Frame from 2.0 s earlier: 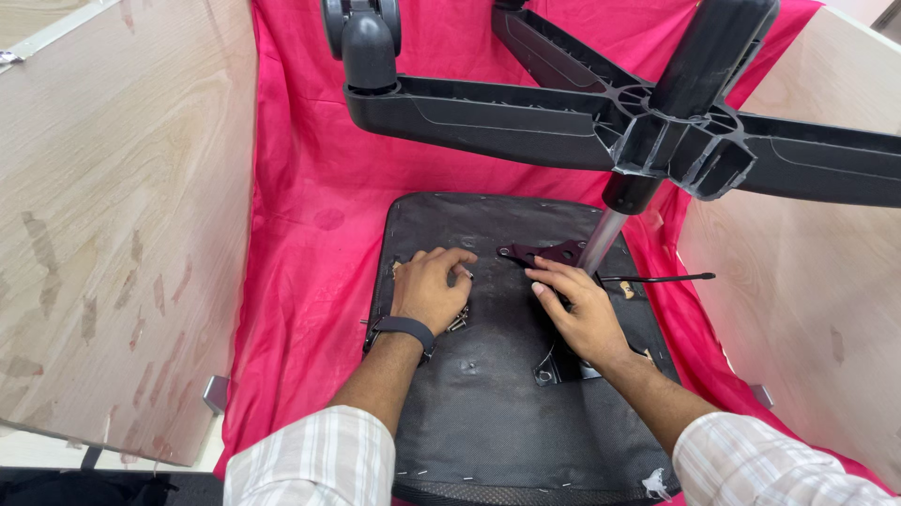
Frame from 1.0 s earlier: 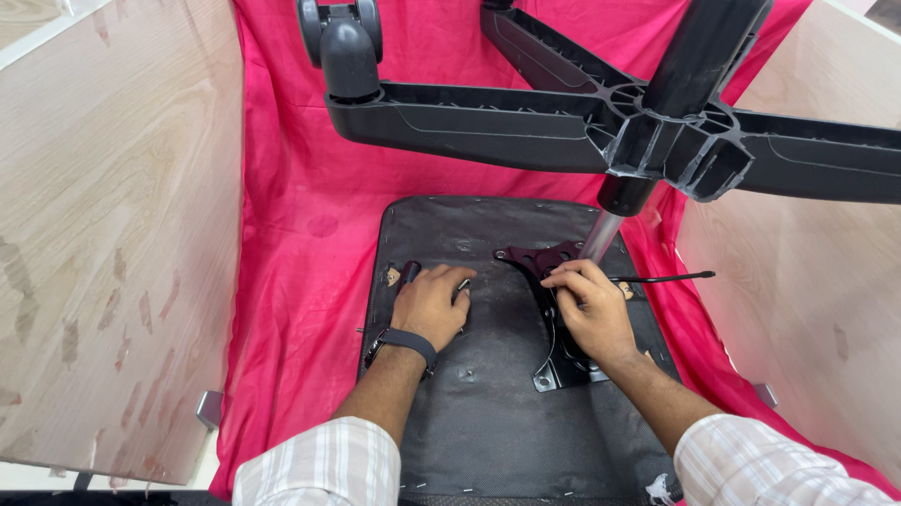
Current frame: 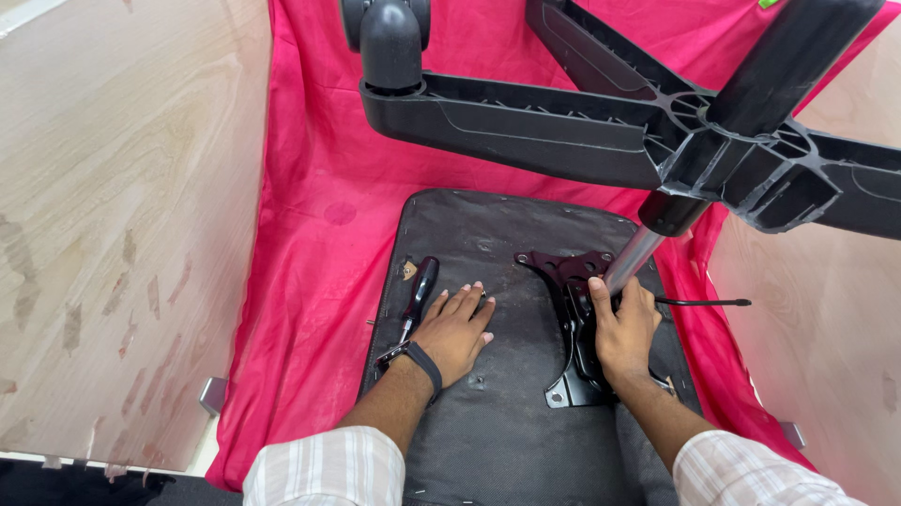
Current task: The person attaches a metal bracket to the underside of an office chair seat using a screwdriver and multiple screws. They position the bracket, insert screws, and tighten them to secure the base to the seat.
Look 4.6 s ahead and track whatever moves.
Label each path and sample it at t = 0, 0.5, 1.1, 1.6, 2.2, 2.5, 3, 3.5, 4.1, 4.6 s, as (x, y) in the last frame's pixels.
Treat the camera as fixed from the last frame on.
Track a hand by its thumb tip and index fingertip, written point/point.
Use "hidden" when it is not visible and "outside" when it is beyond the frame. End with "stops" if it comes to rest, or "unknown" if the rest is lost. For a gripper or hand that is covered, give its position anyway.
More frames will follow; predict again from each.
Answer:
black wheeled chair base with metal bracket: (672, 211) (669, 206) (667, 204) (656, 205) (653, 187) (660, 194) (663, 193) (656, 191) (647, 195) (637, 197)
left hand: (490, 334)/(490, 300) (491, 332)/(487, 304) (493, 334)/(499, 304) (485, 346)/(502, 304) (563, 394)/(546, 337) (557, 395)/(535, 337) (562, 409)/(536, 348) (562, 392)/(532, 341) (546, 383)/(537, 353) (532, 369)/(533, 356)
right hand: (593, 280)/(607, 289) (590, 275)/(606, 286) (583, 254)/(600, 263) (590, 229)/(601, 253) (592, 207)/(599, 229) (597, 206)/(603, 233) (607, 205)/(609, 228) (602, 200)/(606, 225) (587, 207)/(596, 230) (568, 252)/(575, 255)

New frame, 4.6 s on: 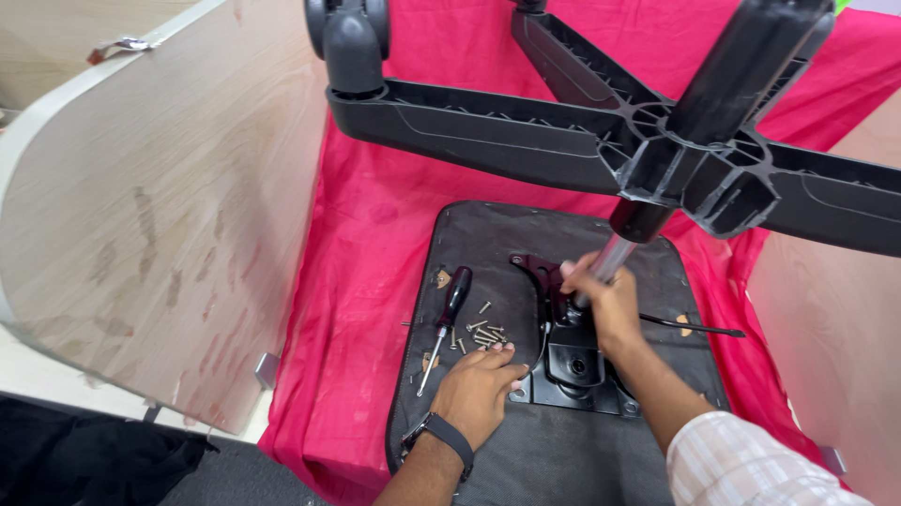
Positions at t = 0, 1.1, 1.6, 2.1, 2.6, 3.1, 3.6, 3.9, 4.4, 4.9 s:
dark-handled screwdriver: (446, 318) (446, 318) (446, 318) (446, 318) (446, 318) (458, 292) (456, 293) (495, 291) (566, 298) (570, 294)
left hand: (517, 382)/(521, 369) (533, 389)/(515, 362) (511, 388)/(512, 368) (508, 380)/(501, 371) (513, 375)/(507, 369) (481, 334)/(477, 301) (468, 309)/(443, 304) (493, 290)/(502, 285) (469, 322)/(456, 299) (488, 327)/(481, 323)
right hand: (568, 269)/(576, 273) (603, 362)/(615, 330) (624, 400)/(627, 394) (629, 403)/(632, 394) (630, 397)/(633, 390) (594, 353)/(617, 318) (622, 344)/(631, 318) (567, 305)/(550, 286) (593, 284)/(587, 282) (589, 283)/(587, 277)

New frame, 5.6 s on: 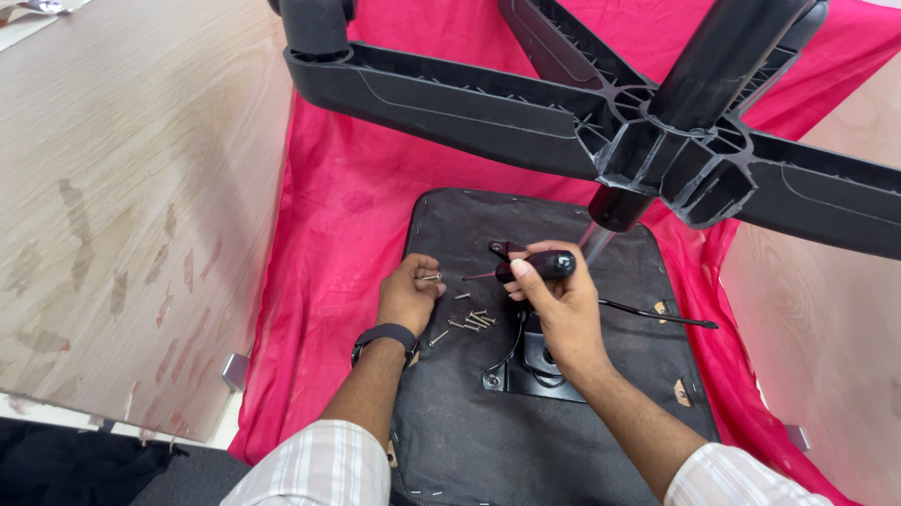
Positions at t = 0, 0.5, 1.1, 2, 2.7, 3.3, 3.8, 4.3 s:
dark-handled screwdriver: (521, 268) (512, 259) (511, 260) (512, 265) (506, 241) (485, 221) (472, 229) (467, 227)
silver screw: (429, 277) (421, 263) (422, 261) (421, 259) (423, 265) (421, 265) (421, 265) hidden
left hand: (439, 283)/(438, 262) (421, 266)/(421, 256) (422, 260)/(422, 259) (428, 265)/(420, 264) (436, 273)/(417, 247) (448, 294)/(441, 295) (455, 305)/(442, 294) (445, 278)/(435, 273)
right hand: (522, 266)/(529, 250) (511, 257)/(516, 238) (509, 259)/(515, 241) (511, 263)/(517, 247) (506, 247)/(517, 220) (480, 228)/(491, 202) (469, 233)/(477, 208) (459, 232)/(469, 207)

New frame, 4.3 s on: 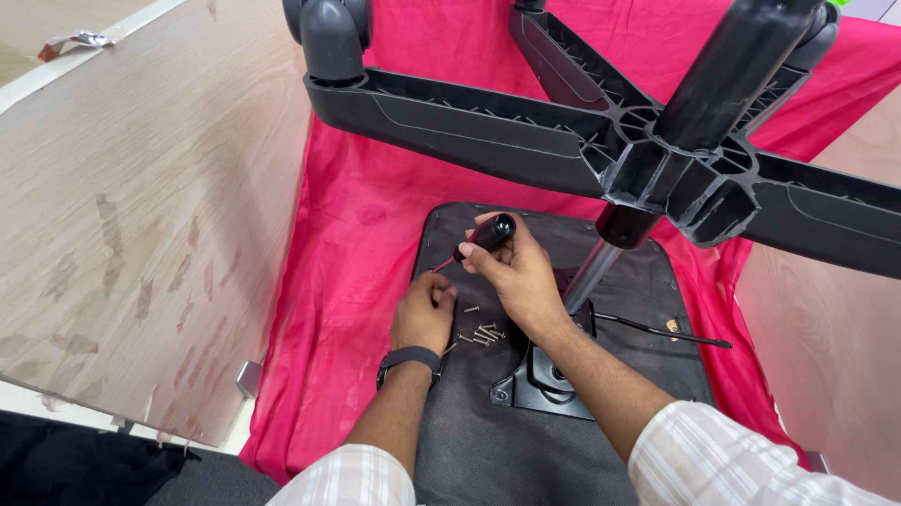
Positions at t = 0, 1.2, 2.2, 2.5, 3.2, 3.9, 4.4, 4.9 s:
left hand: (453, 292)/(444, 286) (457, 264)/(445, 263) (439, 266)/(445, 254) (468, 270)/(442, 237) (455, 268)/(447, 248) (443, 260)/(450, 248) (455, 264)/(458, 260) (466, 265)/(462, 247)
right hand: (467, 248)/(478, 224) (453, 241)/(472, 216) (457, 255)/(464, 206) (456, 250)/(474, 222) (447, 245)/(464, 216) (448, 239)/(460, 206) (456, 249)/(467, 219) (472, 250)/(486, 220)

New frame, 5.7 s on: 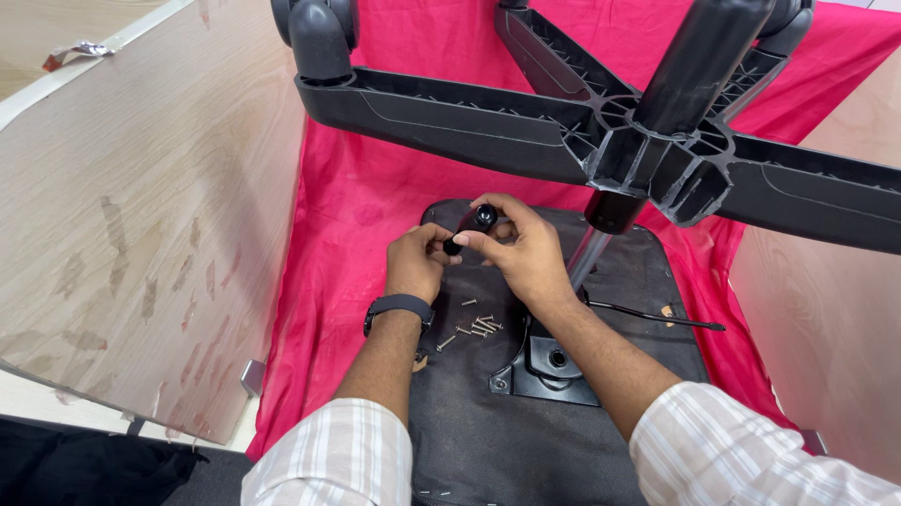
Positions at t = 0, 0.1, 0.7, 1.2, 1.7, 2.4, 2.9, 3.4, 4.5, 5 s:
left hand: (444, 256)/(453, 243) (444, 256)/(451, 241) (442, 255)/(449, 243) (458, 261)/(448, 238) (467, 257)/(443, 220) (472, 263)/(456, 238) (462, 259)/(453, 226) (450, 253)/(450, 231) (465, 258)/(458, 240) (462, 253)/(450, 222)
right hand: (462, 240)/(476, 205) (461, 241)/(468, 194) (448, 246)/(454, 203) (447, 245)/(460, 211) (457, 240)/(461, 203) (456, 256)/(462, 200) (454, 250)/(455, 212) (466, 241)/(471, 195) (451, 247)/(468, 218) (465, 240)/(472, 204)

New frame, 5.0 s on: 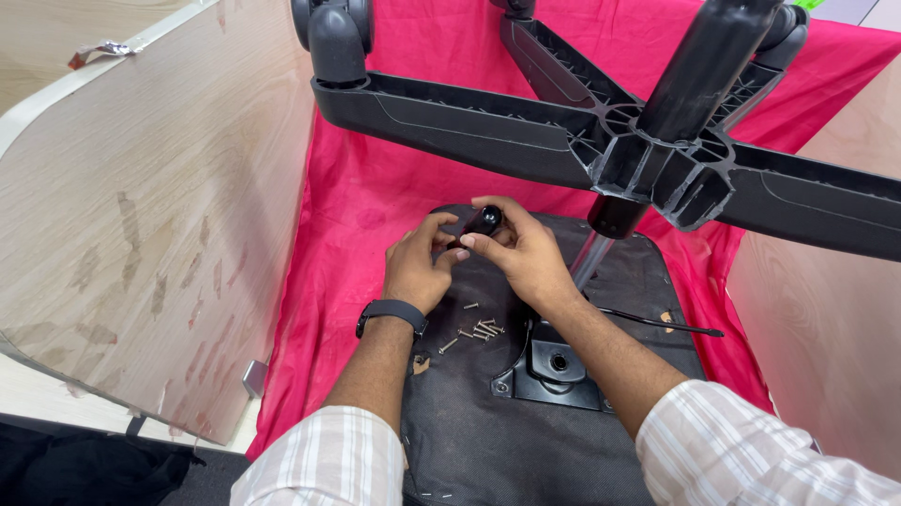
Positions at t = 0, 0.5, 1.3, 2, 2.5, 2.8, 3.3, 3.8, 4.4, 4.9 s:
right hand: (468, 240)/(475, 205) (476, 232)/(500, 176) (470, 241)/(470, 190) (466, 251)/(470, 213) (462, 251)/(478, 224) (472, 242)/(473, 195) (460, 242)/(477, 218) (470, 238)/(480, 207) (469, 240)/(475, 200) (452, 248)/(477, 224)

